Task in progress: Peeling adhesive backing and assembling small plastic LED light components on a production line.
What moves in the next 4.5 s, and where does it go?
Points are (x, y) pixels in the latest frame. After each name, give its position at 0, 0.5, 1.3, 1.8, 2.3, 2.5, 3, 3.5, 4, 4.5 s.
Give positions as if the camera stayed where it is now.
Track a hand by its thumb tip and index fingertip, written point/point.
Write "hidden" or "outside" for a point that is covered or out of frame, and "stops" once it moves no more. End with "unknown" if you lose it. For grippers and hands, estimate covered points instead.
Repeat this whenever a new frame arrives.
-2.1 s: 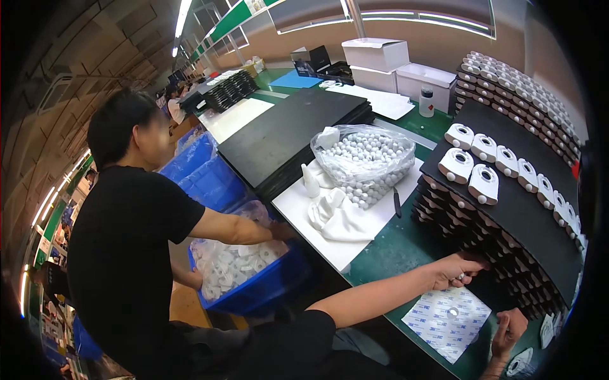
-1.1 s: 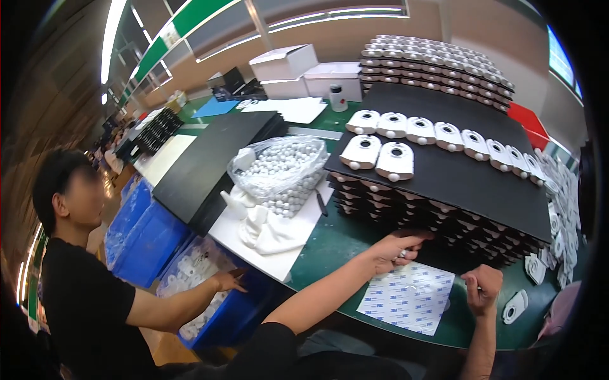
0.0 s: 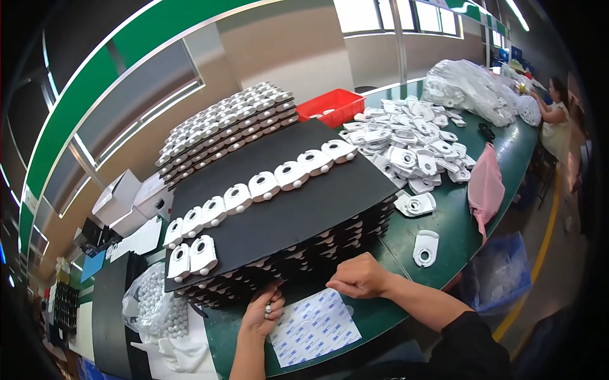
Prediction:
white plastic light housing: (426, 248) (426, 248) (426, 248) (426, 248) (426, 248) (426, 248) (426, 248) (426, 248) (426, 248) (406, 252)
handful of small white balls: (268, 310) (265, 308) (271, 307) (284, 303) (286, 302) (285, 301) (284, 303) (288, 302) stops
left hand: (273, 287)/(281, 284) (269, 288)/(275, 285) (277, 287)/(285, 280) (287, 282)/(295, 274) (280, 276)/(299, 282) (274, 274)/(295, 289) (271, 272)/(288, 297) (285, 276)/(297, 284) (293, 279)/(300, 280) (287, 276)/(299, 280)
right hand: (331, 285)/(341, 285) (333, 285)/(338, 283) (431, 200)/(428, 201) (402, 249)/(400, 247) (404, 245)/(401, 243) (405, 244)/(402, 243) (407, 241)/(404, 239) (408, 240)/(404, 236) (415, 264)/(416, 249) (415, 258)/(414, 241)

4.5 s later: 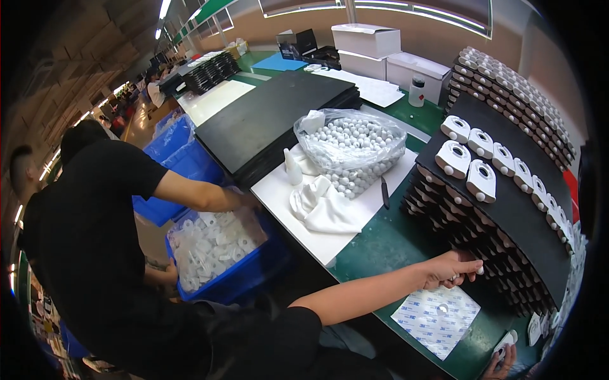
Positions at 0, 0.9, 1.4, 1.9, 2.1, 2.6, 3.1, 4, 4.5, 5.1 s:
white plastic light housing: (505, 344) (498, 345) (471, 317) (449, 310) (451, 311) (489, 311) (492, 310) (498, 306) (516, 215) (502, 201)
left hand: (481, 264)/(476, 275) (470, 272)/(470, 275) (470, 271)/(471, 271) (471, 268)/(473, 268) (472, 269)/(474, 268) (465, 294)/(471, 282) (462, 306)/(470, 295) (467, 315)/(488, 293) (471, 273)/(472, 273) (453, 274)/(463, 265)
right hand: (500, 354)/(511, 344) (492, 352)/(497, 351) (468, 327)/(473, 320) (449, 319)/(455, 311) (450, 320)/(457, 312) (480, 312)/(481, 309) unknown

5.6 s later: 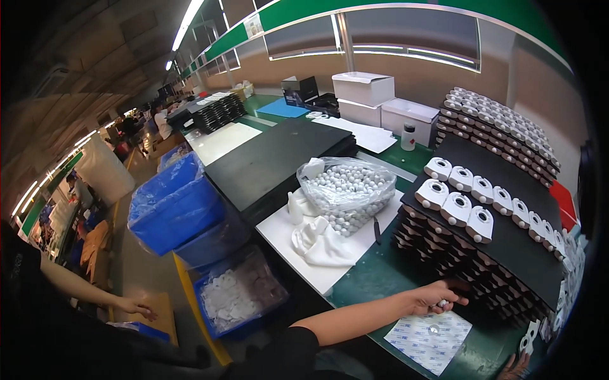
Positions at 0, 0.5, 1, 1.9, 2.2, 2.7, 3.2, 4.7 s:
white plastic light housing: (528, 340) hidden hidden (491, 334) (490, 335) (491, 338) (457, 327) (478, 323)
handful of small white balls: (442, 303) (437, 300) (442, 299) (439, 299) (437, 300) (439, 303) (429, 297) (442, 300)
left hand: (453, 298)/(462, 286) (458, 282)/(459, 291) (455, 278)/(455, 290) (463, 288)/(462, 290) (461, 291)/(466, 286) (464, 291)/(461, 292) (455, 285)/(456, 287) (453, 313)/(455, 306)

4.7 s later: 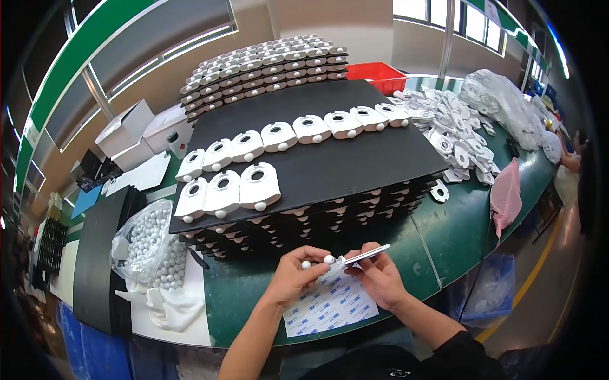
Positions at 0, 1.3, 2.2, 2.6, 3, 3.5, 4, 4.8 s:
white plastic light housing: (364, 255) (296, 172) stops
white plastic light housing: (439, 191) (439, 191) (428, 231) (423, 243) (349, 274) (330, 288) (336, 285) (362, 255)
handful of small white balls: (306, 264) (296, 273) (292, 277) (296, 278) (295, 273) (296, 275) (297, 276) (310, 274)
left hand: (329, 266)/(327, 256) (316, 255)/(315, 239) (302, 247)/(312, 248) (314, 254)/(318, 244) (307, 247)/(314, 244) (306, 245)/(315, 242) (311, 249)/(318, 242) (337, 278)/(336, 264)
right hand: (364, 260)/(364, 256) (310, 164)/(311, 151) (424, 251)/(427, 236) (429, 261)/(425, 248) (366, 272)/(360, 267) (344, 288)/(342, 281) (351, 286)/(345, 280) (366, 258)/(359, 252)

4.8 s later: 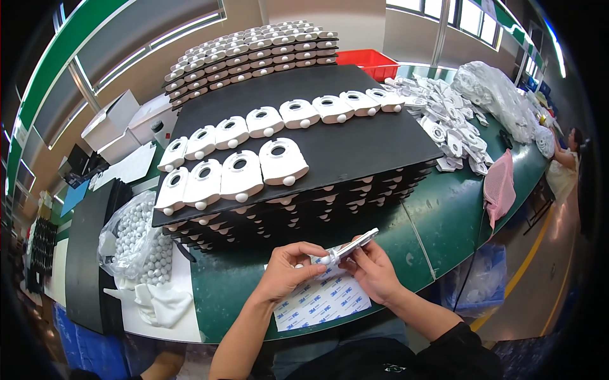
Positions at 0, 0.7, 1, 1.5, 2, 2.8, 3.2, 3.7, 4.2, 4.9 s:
white plastic light housing: (353, 246) (338, 221) (331, 146) (322, 148) stops
white plastic light housing: hidden hidden hidden (450, 140) (461, 177) (349, 269) (319, 281) (316, 288) (357, 244) (343, 249)
handful of small white balls: (300, 266) (296, 257) (280, 255) (279, 260) (280, 265) (278, 264) (282, 265) (282, 263) (296, 257) (295, 268)
left hand: (327, 270)/(326, 255) (318, 260)/(315, 240) (283, 231)/(288, 233) (278, 232)/(290, 238) (277, 229)/(285, 249) (286, 232)/(297, 234) (291, 233)/(303, 231) (288, 231)/(300, 235) (317, 260)/(315, 246) (328, 280)/(324, 265)
right hand: (358, 249)/(350, 242) (358, 224)/(357, 203) (343, 135)/(339, 130) (455, 147)/(453, 127) (462, 180)/(464, 172) (364, 272)/(361, 262) (332, 281)/(330, 274) (332, 287)/(326, 279) (359, 247)/(356, 242) (351, 254)/(345, 249)

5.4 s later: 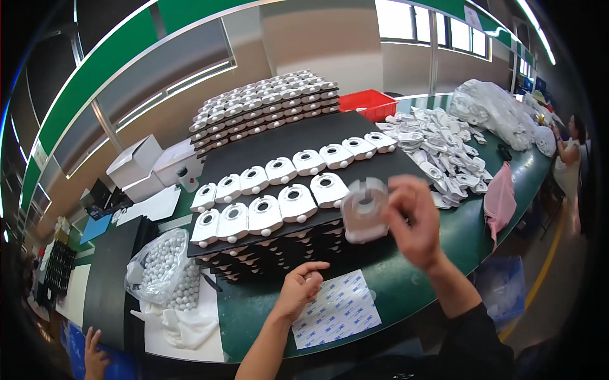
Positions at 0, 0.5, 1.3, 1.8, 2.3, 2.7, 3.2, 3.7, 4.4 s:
white plastic light housing: (365, 210) (359, 184) stops
white plastic light housing: hidden hidden (426, 254) (422, 271) (343, 289) (333, 304) (328, 312) (363, 271) (367, 266)
handful of small white balls: (304, 293) (298, 292) (301, 295) (305, 299) (298, 292) (300, 287) (303, 291) (318, 285) hidden
left hand: (323, 279)/(327, 266) (309, 276)/(314, 270) (306, 262)/(317, 268) (320, 269)/(323, 266) (310, 266)/(313, 262) (310, 267)/(314, 262) (315, 273)/(317, 263) (337, 289)/(334, 276) (346, 297)/(344, 281)
right hand: (384, 211)/(388, 190) (386, 158)/(383, 151) (433, 260)/(439, 255) (430, 279)/(433, 263) (352, 295)/(350, 291) (344, 306)/(343, 299) (342, 312)/(336, 303) (363, 276)/(360, 270) (368, 271)/(365, 261)

